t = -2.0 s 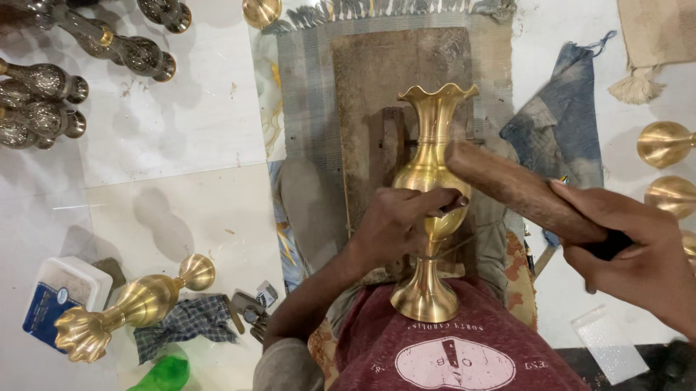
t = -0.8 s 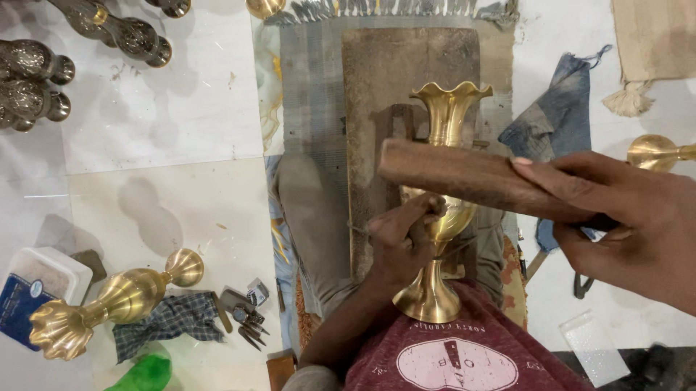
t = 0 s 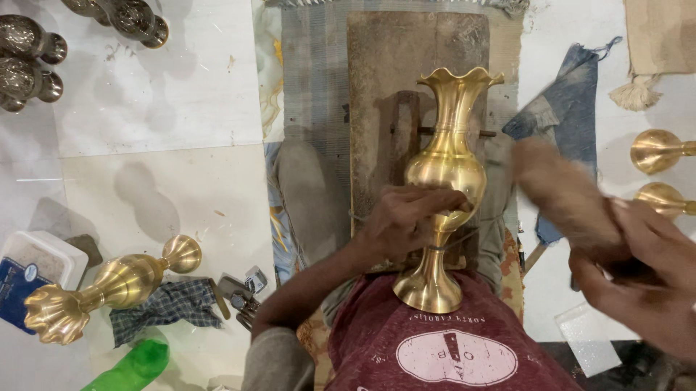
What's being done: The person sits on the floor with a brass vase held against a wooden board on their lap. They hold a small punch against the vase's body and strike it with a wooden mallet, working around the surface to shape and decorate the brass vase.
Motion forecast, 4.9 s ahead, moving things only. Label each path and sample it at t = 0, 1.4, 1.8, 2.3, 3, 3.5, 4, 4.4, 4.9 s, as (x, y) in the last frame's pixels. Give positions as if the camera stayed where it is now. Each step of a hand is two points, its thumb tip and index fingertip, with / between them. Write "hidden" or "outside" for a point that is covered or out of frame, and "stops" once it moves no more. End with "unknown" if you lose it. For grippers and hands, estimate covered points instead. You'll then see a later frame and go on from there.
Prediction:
wooden mallet stick: (574, 209) (527, 247) (538, 228) (580, 239) (548, 230) (600, 212) (553, 254) (532, 278) (529, 249)
small metal punch: (461, 206) (502, 156) (524, 166) (520, 181) (521, 166) (510, 172) (503, 191) (485, 211) (492, 195)
left hand: (438, 209)/(461, 195) (482, 177)/(514, 142) (489, 176)/(542, 153) (488, 180)/(535, 171) (490, 176)/(543, 154) (473, 170)/(530, 160) (479, 188)/(512, 190) (477, 181)/(501, 203) (465, 178)/(504, 192)
right hand: (571, 255)/(589, 191) (500, 285)/(536, 252) (510, 267)/(546, 232) (555, 285)/(592, 242) (524, 271)/(561, 233) (575, 256)/(613, 211) (523, 276)/(560, 248) (504, 269)/(527, 265) (516, 269)/(540, 260)

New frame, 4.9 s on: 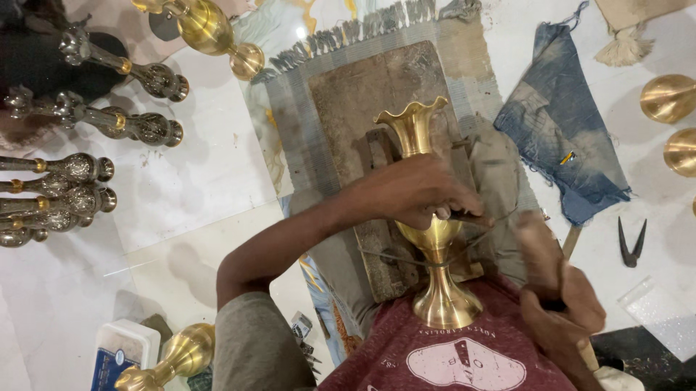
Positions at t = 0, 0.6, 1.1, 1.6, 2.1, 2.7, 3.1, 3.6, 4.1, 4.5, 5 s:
wooden mallet stick: (542, 258) (556, 203) (514, 183) (516, 187) (541, 227) (554, 276) (560, 302) (531, 255) (566, 171) (467, 151) (460, 133)
small metal punch: (470, 218) (454, 200) (413, 206) (446, 197) (453, 206) (459, 227) (453, 236) (441, 220) (423, 204) (407, 203) (401, 198)
left hand: (440, 207)/(480, 213) (444, 229)/(457, 192) (417, 218)/(416, 194) (436, 228)/(444, 179) (442, 217)/(473, 188) (438, 231)/(471, 222) (430, 234)/(457, 230) (417, 222)/(456, 216) (410, 222)/(417, 195) (398, 210)/(405, 201) (407, 208)/(401, 190)
right hand: (534, 283)/(557, 269) (567, 242)/(579, 190) (589, 206)/(538, 144) (507, 231)/(521, 179) (579, 253)/(597, 213) (527, 291)/(548, 276) (532, 286)/(546, 274) (535, 274)/(555, 263) (579, 238)/(564, 178) (529, 179)/(466, 140) (474, 193)/(460, 131)

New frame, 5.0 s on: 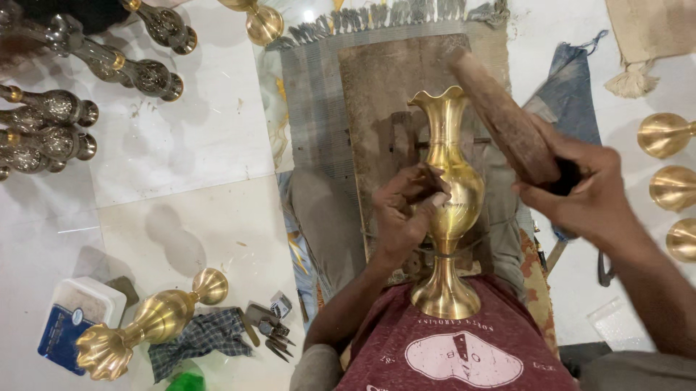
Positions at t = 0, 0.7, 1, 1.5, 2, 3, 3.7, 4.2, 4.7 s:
wooden mallet stick: (511, 123) (578, 216) (561, 252) (518, 273) (563, 281) (479, 157) (544, 191) (561, 276) (518, 267)
small metal punch: (437, 181) (476, 203) (477, 209) (468, 227) (458, 223) (425, 198) (448, 201) (453, 222) (443, 230)
left hand: (442, 192)/(439, 173) (461, 216)/(483, 188) (456, 214)/(495, 202) (438, 212)/(482, 225) (442, 224)/(473, 218) (419, 204)/(425, 193) (435, 221)/(445, 188) (438, 229)/(462, 217) (427, 225)/(455, 225)
right hand: (513, 186)/(512, 121) (559, 265)/(578, 213) (561, 283)/(591, 247) (528, 308)/(554, 282) (538, 294)/(570, 278) (551, 205)/(504, 144) (557, 251)/(544, 183) (544, 298)/(564, 279) (533, 301)/(550, 286)

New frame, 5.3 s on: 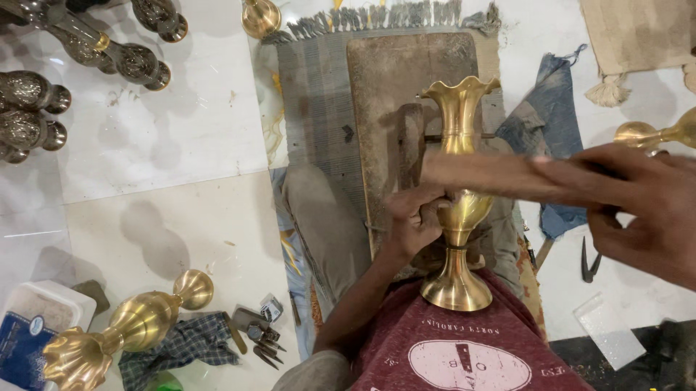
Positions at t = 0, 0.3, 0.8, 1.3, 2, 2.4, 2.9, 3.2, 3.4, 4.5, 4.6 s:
wooden mallet stick: (517, 179) (511, 151) (492, 193) (471, 326) (581, 151) (562, 116) (590, 97) (586, 109) (612, 121) (626, 144) (589, 156)
small metal punch: (448, 197) (446, 196) (424, 182) (403, 169) (509, 140) (515, 135) (531, 130) (529, 134) (557, 129) (532, 150) (545, 138)
left hand: (439, 200)/(450, 178) (440, 210)/(448, 186) (428, 199)/(430, 191) (418, 180)/(410, 162) (503, 159)/(509, 124) (513, 156)/(518, 123) (521, 155)/(533, 124) (516, 160)/(530, 134) (535, 159)/(566, 112) (511, 161)/(545, 133) (518, 161)/(557, 118)
right hand: (599, 214)/(545, 156) (582, 182)/(524, 130) (580, 208)/(517, 184) (500, 339)/(479, 291) (581, 196)/(593, 148) (620, 150)/(590, 99) (647, 134)/(615, 87) (642, 149)/(605, 104) (640, 166)/(622, 112) (623, 199)/(632, 144) (621, 191)/(619, 136)

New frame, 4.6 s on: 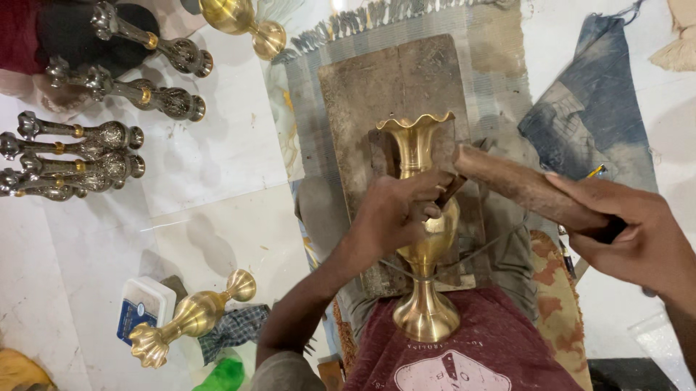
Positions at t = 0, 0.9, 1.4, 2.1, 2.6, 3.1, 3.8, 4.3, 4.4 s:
wooden mallet stick: (535, 193) (467, 166) (538, 204) (559, 287) (532, 296) (514, 261) (587, 220) (511, 183) (517, 157)
small metal punch: (449, 191) (406, 200) (442, 208) (458, 234) (457, 245) (438, 193) (443, 206) (413, 199) (410, 203)
left hand: (428, 213)/(454, 173) (410, 217)/(405, 193) (420, 225)/(448, 187) (426, 228)/(475, 222) (426, 232)/(470, 232) (419, 217)/(449, 181) (421, 215)/(450, 193) (398, 226)/(410, 184) (396, 227)/(405, 188)
right hand: (576, 234)/(564, 172) (554, 197)/(490, 143) (554, 247)/(558, 186) (529, 314)/(556, 281) (514, 318)/(546, 296) (496, 294)/(528, 262) (558, 263)/(580, 218) (563, 232)/(536, 157) (563, 224)/(538, 148)

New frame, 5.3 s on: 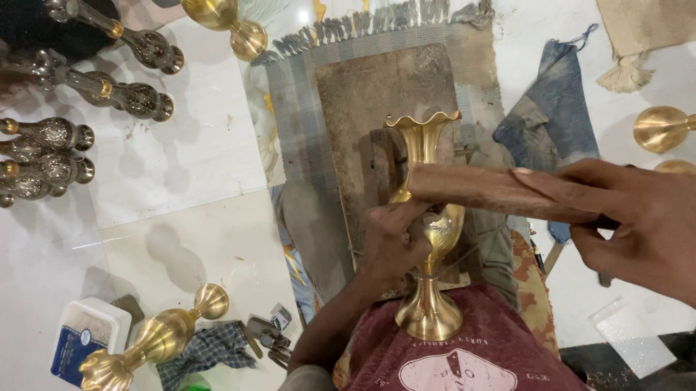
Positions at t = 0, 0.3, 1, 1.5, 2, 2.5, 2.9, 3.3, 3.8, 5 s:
wooden mallet stick: (506, 193) (564, 189) (545, 274) (543, 285) (511, 236) (529, 211) (501, 177) (465, 196) (475, 182) (513, 271)
small metal punch: (434, 210) (449, 206) (461, 231) (431, 190) (446, 207) (435, 209) (414, 209) (414, 213) (413, 218) (445, 243)
left hand: (420, 232)/(436, 192) (430, 220)/(451, 194) (432, 235)/(477, 219) (428, 193)/(444, 170) (415, 223)/(445, 191) (420, 226)/(438, 191) (409, 224)/(415, 196) (402, 226)/(405, 207) (404, 223)/(414, 208) (428, 254)/(462, 240)
right hand: (573, 230)/(543, 157) (574, 253)/(565, 183) (542, 302)/(560, 277) (509, 307)/(542, 278) (511, 278)/(528, 232) (585, 262)/(572, 191) (574, 216)/(513, 158) (552, 216)/(479, 175) (546, 225)/(476, 191) (536, 310)/(554, 289)

